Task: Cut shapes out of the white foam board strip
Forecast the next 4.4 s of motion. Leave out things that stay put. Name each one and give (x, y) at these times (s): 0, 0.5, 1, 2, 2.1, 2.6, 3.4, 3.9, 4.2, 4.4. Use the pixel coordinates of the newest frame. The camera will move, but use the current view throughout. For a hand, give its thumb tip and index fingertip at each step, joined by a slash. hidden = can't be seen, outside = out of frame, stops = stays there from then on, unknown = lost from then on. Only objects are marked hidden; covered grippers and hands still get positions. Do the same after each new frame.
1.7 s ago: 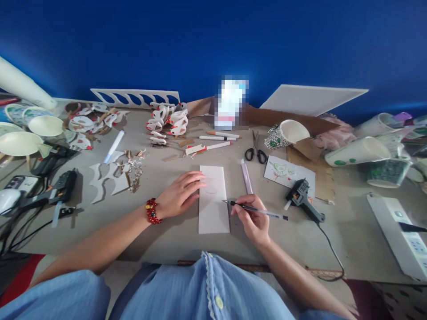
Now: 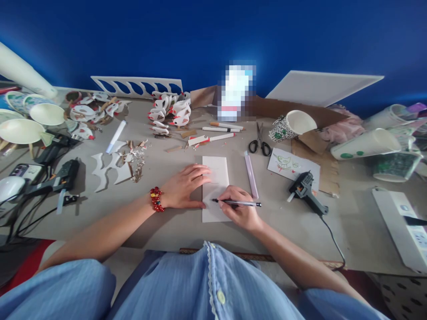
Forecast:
black gel pen: (237, 203) (237, 203) (240, 202) (245, 198) (248, 197) (246, 198) (248, 197) (253, 193) (251, 196) (249, 198)
right hand: (221, 201)/(220, 203) (222, 202)/(222, 205) (225, 201)/(223, 204) (230, 199)/(229, 203) (233, 197)/(231, 201) (231, 199)/(230, 203) (233, 197)/(232, 201) (238, 192)/(236, 195) (236, 195)/(233, 198) (234, 199)/(231, 201)

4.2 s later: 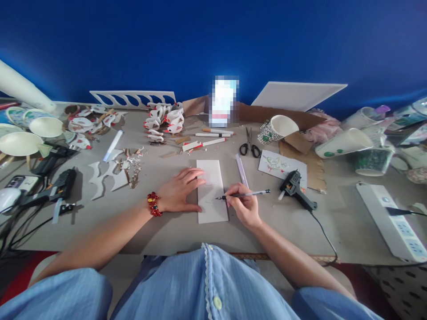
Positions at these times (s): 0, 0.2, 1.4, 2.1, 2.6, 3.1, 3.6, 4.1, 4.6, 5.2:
black gel pen: (243, 195) (241, 197) (231, 209) (234, 207) (236, 205) (238, 203) (238, 202) (240, 201) (242, 200) (251, 196)
right hand: (229, 195)/(226, 198) (227, 199)/(224, 201) (218, 214)/(217, 216) (221, 212)/(221, 217) (224, 210)/(224, 215) (226, 209)/(227, 214) (226, 210)/(227, 213) (228, 207)/(229, 212) (229, 205)/(231, 210) (234, 199)/(233, 204)

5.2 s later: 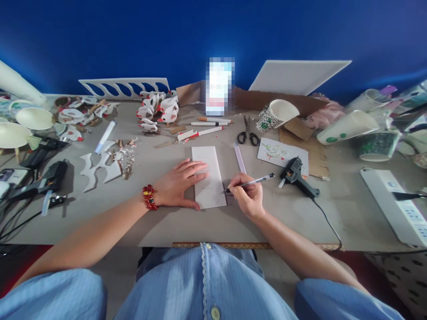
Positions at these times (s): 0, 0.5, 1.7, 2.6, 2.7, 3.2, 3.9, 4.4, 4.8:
white foam board strip: (208, 177) (208, 177) (202, 162) (200, 167) (200, 168) (207, 170) stops
black gel pen: (249, 183) (257, 183) (236, 183) (234, 185) (234, 185) (247, 175) (225, 172) (206, 158) (223, 167)
left hand: (201, 210)/(212, 175) (200, 200)/(206, 170) (187, 169)/(184, 158) (187, 173)/(184, 158) (187, 175)/(183, 159) (191, 175)/(187, 150) (197, 183)/(204, 167) (189, 171)/(192, 170) (161, 144)/(166, 146)
right hand: (231, 187)/(230, 192) (237, 175)/(233, 170) (223, 181)/(222, 167) (219, 184)/(219, 170) (219, 184)/(219, 170) (233, 175)/(240, 158) (221, 176)/(222, 151) (199, 154)/(189, 148) (218, 169)/(210, 160)

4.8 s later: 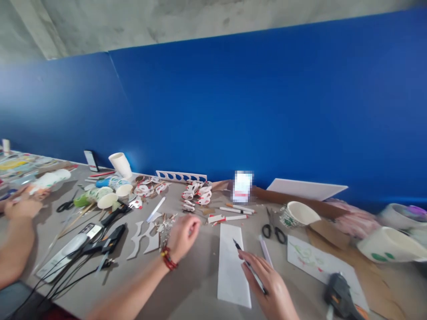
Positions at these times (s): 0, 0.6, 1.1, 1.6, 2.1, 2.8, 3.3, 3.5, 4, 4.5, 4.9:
black gel pen: (250, 267) (254, 269) (253, 269) (252, 270) (252, 270) (265, 270) (265, 272) (265, 272) (268, 275) (193, 242) (130, 229)
pen cap: hidden hidden (192, 210) hidden hidden (209, 226) (233, 252) (237, 256) (240, 271) hidden hidden
left hand: (197, 227)/(200, 228) (186, 215)/(188, 214) (187, 212)/(190, 211) (189, 209)/(192, 208) (186, 208)/(190, 208) (204, 224)/(208, 224) (229, 252)/(231, 252) (231, 255)/(234, 256) (233, 271)/(235, 275) (188, 248)/(193, 235) (141, 230)/(136, 225)
right hand: (245, 268)/(238, 255) (249, 268)/(242, 259) (249, 268)/(241, 258) (249, 268)/(240, 260) (249, 268)/(241, 259) (260, 269)/(253, 263) (259, 269)/(253, 266) (259, 269)/(253, 269) (262, 267)/(260, 279) (258, 266)/(252, 252) (255, 265)/(248, 258)

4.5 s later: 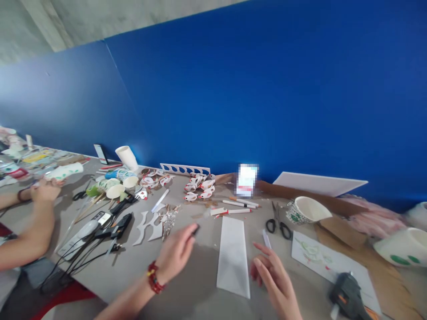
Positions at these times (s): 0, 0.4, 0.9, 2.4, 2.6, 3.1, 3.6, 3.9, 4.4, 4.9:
white foam board strip: (234, 255) (234, 255) (234, 252) (251, 290) (252, 287) (252, 289) (249, 290) (251, 284) stops
black gel pen: (194, 232) (136, 217) (131, 218) stops
lilac craft knife: (267, 239) (267, 239) (272, 249) (270, 278) (282, 284) (291, 275) (292, 277) (297, 282) (296, 289) (295, 290)
left hand: (189, 237)/(195, 225) (146, 218)/(142, 213) (230, 270)/(232, 236) (235, 262)/(229, 240) (233, 256)/(228, 240) (228, 246)/(227, 240) (229, 241)/(225, 247) (234, 249)/(229, 254) (230, 248)/(228, 252) (229, 248)/(226, 251)
right hand: (258, 259)/(253, 245) (255, 258)/(249, 250) (269, 249)/(268, 236) (247, 255)/(241, 253) (260, 252)/(256, 245) (255, 254)/(257, 240) (254, 255)/(254, 242) (258, 254)/(259, 242) (256, 257)/(259, 243) (255, 258)/(258, 245)

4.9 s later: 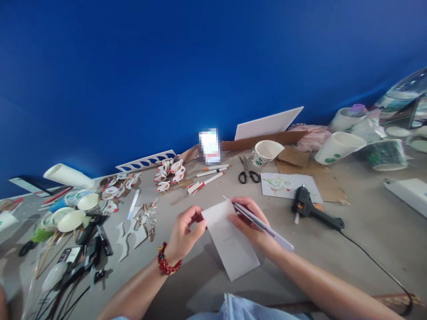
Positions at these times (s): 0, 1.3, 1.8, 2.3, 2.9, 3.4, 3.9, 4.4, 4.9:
white foam board strip: (230, 239) (233, 242) (233, 243) (232, 243) (235, 244) (234, 245) (236, 245) (233, 242) (233, 242)
lilac craft knife: (264, 227) (263, 229) (262, 223) (261, 225) (255, 218) (261, 225) (240, 224) (241, 232) (239, 234)
left hand: (207, 220)/(205, 224) (206, 221)/(205, 223) (207, 222)/(206, 227) (205, 223)/(202, 228) (206, 213)/(207, 211) (210, 225)/(207, 213) (215, 228)/(210, 216) stops
right hand: (231, 216)/(232, 203) (231, 217)/(231, 205) (232, 216)/(231, 202) (230, 218)/(230, 204) (229, 213)/(228, 200) (232, 213)/(229, 211) (219, 219)/(218, 222) (219, 222)/(218, 224) (218, 222)/(217, 226)

